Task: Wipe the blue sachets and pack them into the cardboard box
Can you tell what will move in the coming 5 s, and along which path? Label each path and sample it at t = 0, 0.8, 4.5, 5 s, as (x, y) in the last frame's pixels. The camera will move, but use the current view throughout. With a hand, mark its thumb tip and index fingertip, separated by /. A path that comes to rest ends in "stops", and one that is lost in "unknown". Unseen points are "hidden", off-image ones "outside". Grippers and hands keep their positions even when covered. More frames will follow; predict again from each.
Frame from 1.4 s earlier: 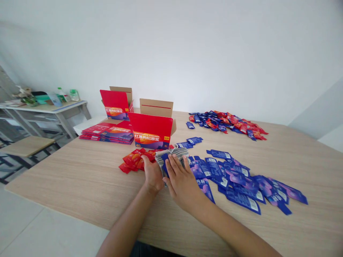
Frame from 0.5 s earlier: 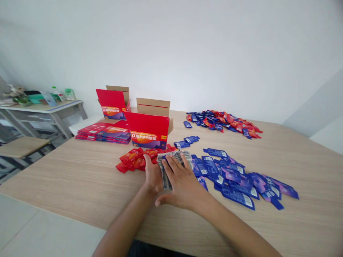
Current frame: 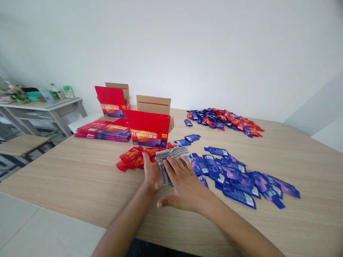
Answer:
striped cloth: (173, 158) (177, 159) (197, 200) (183, 174)
blue sachet: (167, 166) (167, 172) (136, 187) (136, 187)
blue sachet: hidden hidden (190, 161) (198, 154)
left hand: (146, 152)/(174, 149) (151, 152)/(177, 150) (175, 163)/(197, 181) (157, 150)/(186, 159)
right hand: (153, 207)/(164, 162) (157, 187)/(163, 157) (190, 165)/(192, 159) (198, 156)/(197, 147)

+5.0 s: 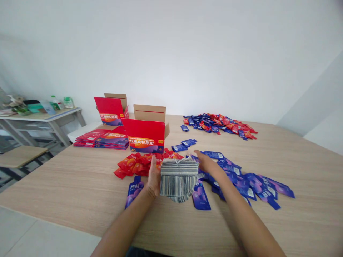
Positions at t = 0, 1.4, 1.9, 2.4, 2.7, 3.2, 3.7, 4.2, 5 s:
striped cloth: (179, 178) (165, 178) (174, 184) (164, 176) (167, 161) (188, 169) (171, 160) (168, 159) (178, 163)
blue sachet: (195, 158) (168, 163) (171, 157) (168, 160) (163, 166) (166, 160) (160, 169) (157, 173) (165, 182)
left hand: (154, 156)/(181, 163) (149, 158)/(174, 155) (157, 160)/(180, 159) (148, 159)/(173, 156) (141, 158)/(167, 151) (155, 161)/(177, 157) (143, 159)/(168, 153) (143, 158)/(167, 152) (149, 158)/(173, 156)
right hand: (194, 160)/(194, 151) (171, 168)/(164, 158) (169, 168)/(165, 159) (167, 173)/(163, 165) (157, 185)/(158, 170) (154, 193)/(163, 158) (163, 187)/(156, 168) (162, 195)/(155, 175) (161, 194)/(156, 166)

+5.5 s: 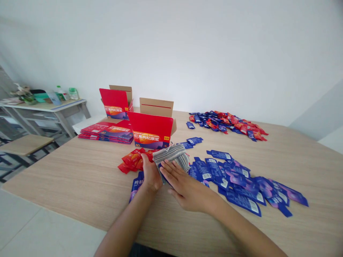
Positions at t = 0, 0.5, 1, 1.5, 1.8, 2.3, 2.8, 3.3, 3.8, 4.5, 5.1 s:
striped cloth: (173, 156) (186, 171) (176, 177) (167, 161) (181, 160) (179, 160) (186, 184) (179, 162) (176, 157) (178, 157) (172, 166)
blue sachet: (162, 170) (176, 166) (181, 161) (174, 174) (169, 175) (170, 162) (173, 160) (170, 169) (165, 164) (171, 167) (187, 162)
left hand: (146, 154)/(171, 148) (160, 157)/(185, 157) (156, 156)/(182, 155) (147, 154)/(173, 150) (153, 155)/(177, 152) (151, 155)/(174, 152) (159, 157)/(180, 155) (165, 155)/(173, 154) (159, 153)/(165, 151) (166, 155)/(174, 154) (163, 152)/(174, 151)
right hand: (172, 191)/(158, 169) (171, 173)/(174, 151) (182, 161)/(175, 152) (177, 178)/(168, 166) (158, 196)/(165, 166) (163, 180)/(165, 161) (164, 176)/(169, 154) (178, 165)/(180, 150) (186, 176)/(190, 161) (210, 161)/(209, 153) (182, 161)/(184, 151)

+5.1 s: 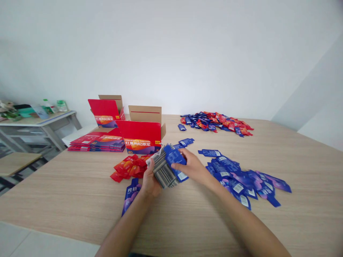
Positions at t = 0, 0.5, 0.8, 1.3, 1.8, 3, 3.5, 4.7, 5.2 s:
striped cloth: (163, 170) (161, 164) (159, 164) (147, 160) (143, 158) (151, 160) (152, 159) (159, 159) (160, 160)
blue sachet: (131, 195) (131, 195) (131, 195) (136, 205) (150, 212) (184, 163) (186, 167) stops
blue sachet: (176, 163) (187, 164) (187, 168) (187, 168) (187, 168) hidden hidden hidden hidden
left hand: (154, 157)/(165, 155) (137, 157)/(155, 152) (135, 157)/(153, 150) (119, 156)/(140, 146) (114, 156)/(136, 145) (125, 156)/(144, 147) (129, 154)/(146, 147) (139, 150)/(156, 146) (139, 149)/(159, 144)
right hand: (172, 163)/(174, 153) (184, 160)/(186, 160) (189, 155)/(187, 159) (143, 235)/(135, 204) (150, 246)/(143, 210) (186, 174)/(185, 172) (156, 195)/(160, 197) (176, 147)/(179, 143) (182, 150)/(183, 146)

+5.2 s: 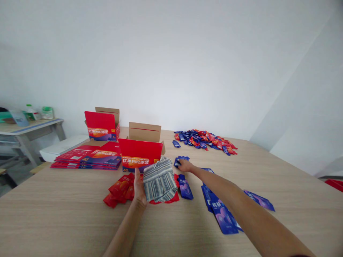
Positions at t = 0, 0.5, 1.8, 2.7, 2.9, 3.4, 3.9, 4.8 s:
striped cloth: (160, 181) (161, 181) (164, 185) (166, 189) (158, 192) (165, 196) (164, 180) (171, 182)
blue sachet: (178, 163) (182, 161) (198, 233) (182, 235) stops
blue sachet: (183, 159) (188, 161) (204, 223) (171, 177) (156, 174) (160, 179) (154, 189) (160, 206)
left hand: (138, 168)/(159, 163) (140, 169)/(160, 166) (142, 173)/(161, 171) (143, 172)/(163, 170) (143, 172)/(162, 171) (150, 176)/(167, 173) (137, 177)/(160, 169) (144, 177)/(167, 175)
right hand: (177, 167)/(178, 164) (181, 173)/(181, 167) (226, 237)/(209, 227) (185, 184)/(176, 176) (169, 184)/(158, 180) (153, 197)/(156, 176) (155, 200)/(152, 181) (157, 219)/(150, 188)

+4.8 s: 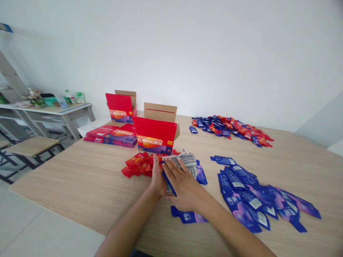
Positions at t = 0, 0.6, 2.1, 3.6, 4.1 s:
striped cloth: (183, 163) (171, 160) (171, 177) (176, 181) (188, 191)
blue sachet: (169, 182) hidden (172, 163) (182, 167) (189, 162)
left hand: (156, 155)/(180, 157) (148, 154)/(175, 150) (153, 155)/(179, 154) (158, 157)/(185, 158) (169, 161)/(197, 167)
right hand: (167, 194)/(162, 166) (178, 193)/(163, 169) (171, 174)/(167, 163) (179, 160)/(183, 152) (188, 154)/(189, 147)

